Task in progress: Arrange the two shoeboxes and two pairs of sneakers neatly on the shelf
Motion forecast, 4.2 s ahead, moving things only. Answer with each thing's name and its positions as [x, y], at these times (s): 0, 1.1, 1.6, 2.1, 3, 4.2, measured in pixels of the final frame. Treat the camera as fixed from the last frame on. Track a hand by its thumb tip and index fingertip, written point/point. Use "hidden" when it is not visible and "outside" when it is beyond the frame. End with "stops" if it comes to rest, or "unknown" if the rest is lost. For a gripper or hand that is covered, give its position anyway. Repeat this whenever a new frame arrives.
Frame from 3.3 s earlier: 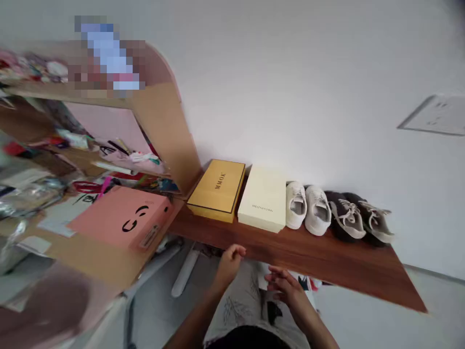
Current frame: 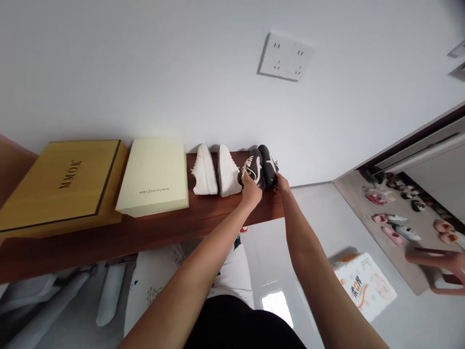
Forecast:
yellow MMOK shoebox: [67, 186] [67, 186] [67, 186] [34, 185] [70, 181] [80, 185]
black sneaker with cream laces: [268, 166] [258, 167] stops
left hand: [257, 186]/[248, 173] [176, 211]/[163, 196] [58, 237]/[35, 235] [10, 212]/outside [123, 224]/[132, 221] [22, 207]/[35, 208]
right hand: [275, 172]/[273, 178] [179, 196]/[170, 200] [167, 208]/[176, 195] [83, 219]/[91, 215] [149, 212]/[149, 190] [86, 196]/[127, 194]

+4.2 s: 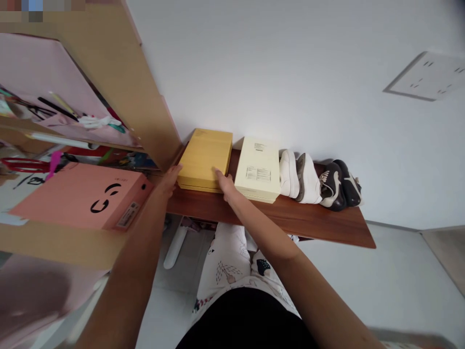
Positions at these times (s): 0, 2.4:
left hand: [182, 165]/[181, 168] [173, 173]/[176, 172]
right hand: [216, 169]/[228, 175] [219, 167]/[218, 165]

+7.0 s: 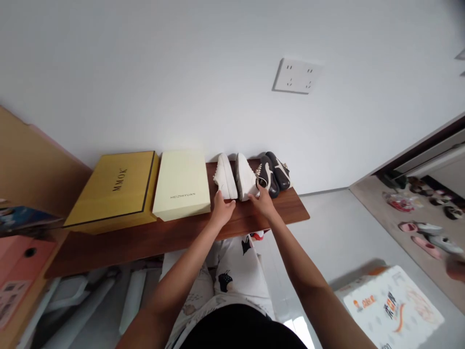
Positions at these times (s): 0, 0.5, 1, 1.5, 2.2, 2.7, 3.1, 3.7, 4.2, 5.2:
black sneaker with cream laces: [267, 176] [267, 176] [267, 176] [267, 176] [266, 174] [263, 172] stops
left hand: [234, 202]/[222, 189] [232, 199]/[224, 193] [236, 190]/[232, 190] [229, 192]/[231, 191] [271, 196]/[266, 192] [268, 190]/[270, 188] [267, 186]/[269, 186] [269, 188]/[270, 181] [235, 215]/[230, 202] [244, 208]/[234, 200]
right hand: [249, 195]/[255, 186] [246, 198]/[251, 185] [241, 194]/[243, 188] [239, 194]/[239, 190] [283, 184]/[286, 184] [279, 191]/[278, 183] [276, 188]/[276, 181] [279, 185]/[278, 178] [250, 207]/[250, 198] [271, 190]/[277, 185]

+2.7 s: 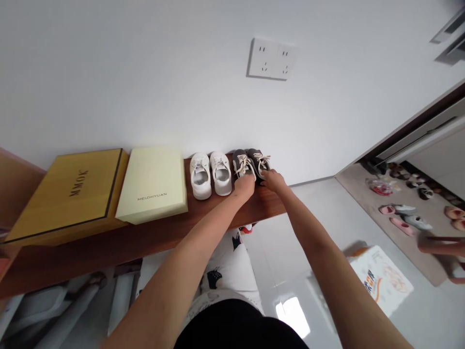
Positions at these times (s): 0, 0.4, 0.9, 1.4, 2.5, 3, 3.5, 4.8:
left hand: [250, 185]/[252, 183] [249, 182]/[251, 182] [250, 183]/[252, 176] [214, 214]/[208, 201] [223, 206]/[214, 198] [253, 170]/[253, 169] [222, 211]/[217, 200] [122, 225]/[116, 221]
right hand: [261, 186]/[261, 177] [259, 183]/[259, 175] [261, 180]/[260, 172] [230, 205]/[230, 196] [251, 186]/[258, 180] [277, 170]/[276, 171] [279, 181]/[284, 181] [180, 201]/[180, 205]

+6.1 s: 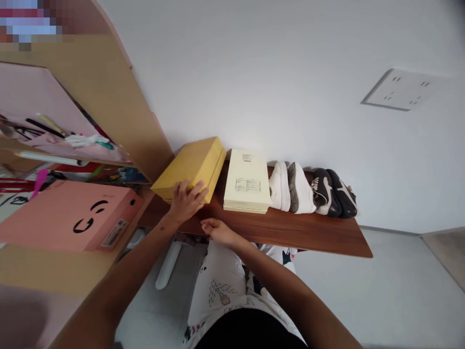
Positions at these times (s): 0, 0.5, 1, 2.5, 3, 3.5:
right hand: [197, 222]/[198, 223] [198, 198]/[212, 191] [207, 216]/[209, 207] [202, 185]/[208, 187] [199, 191]/[208, 185] [180, 175]/[198, 168]

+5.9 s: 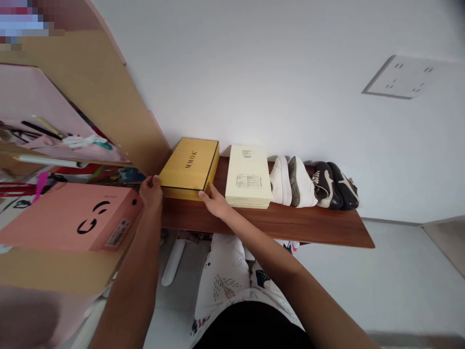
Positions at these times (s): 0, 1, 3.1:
cream shoebox: [248, 175] [246, 175] [238, 176]
left hand: [156, 178]/[155, 179] [218, 187]/[231, 188] [220, 190]/[217, 187]
right hand: [198, 190]/[206, 181] [259, 191]/[269, 181] unknown

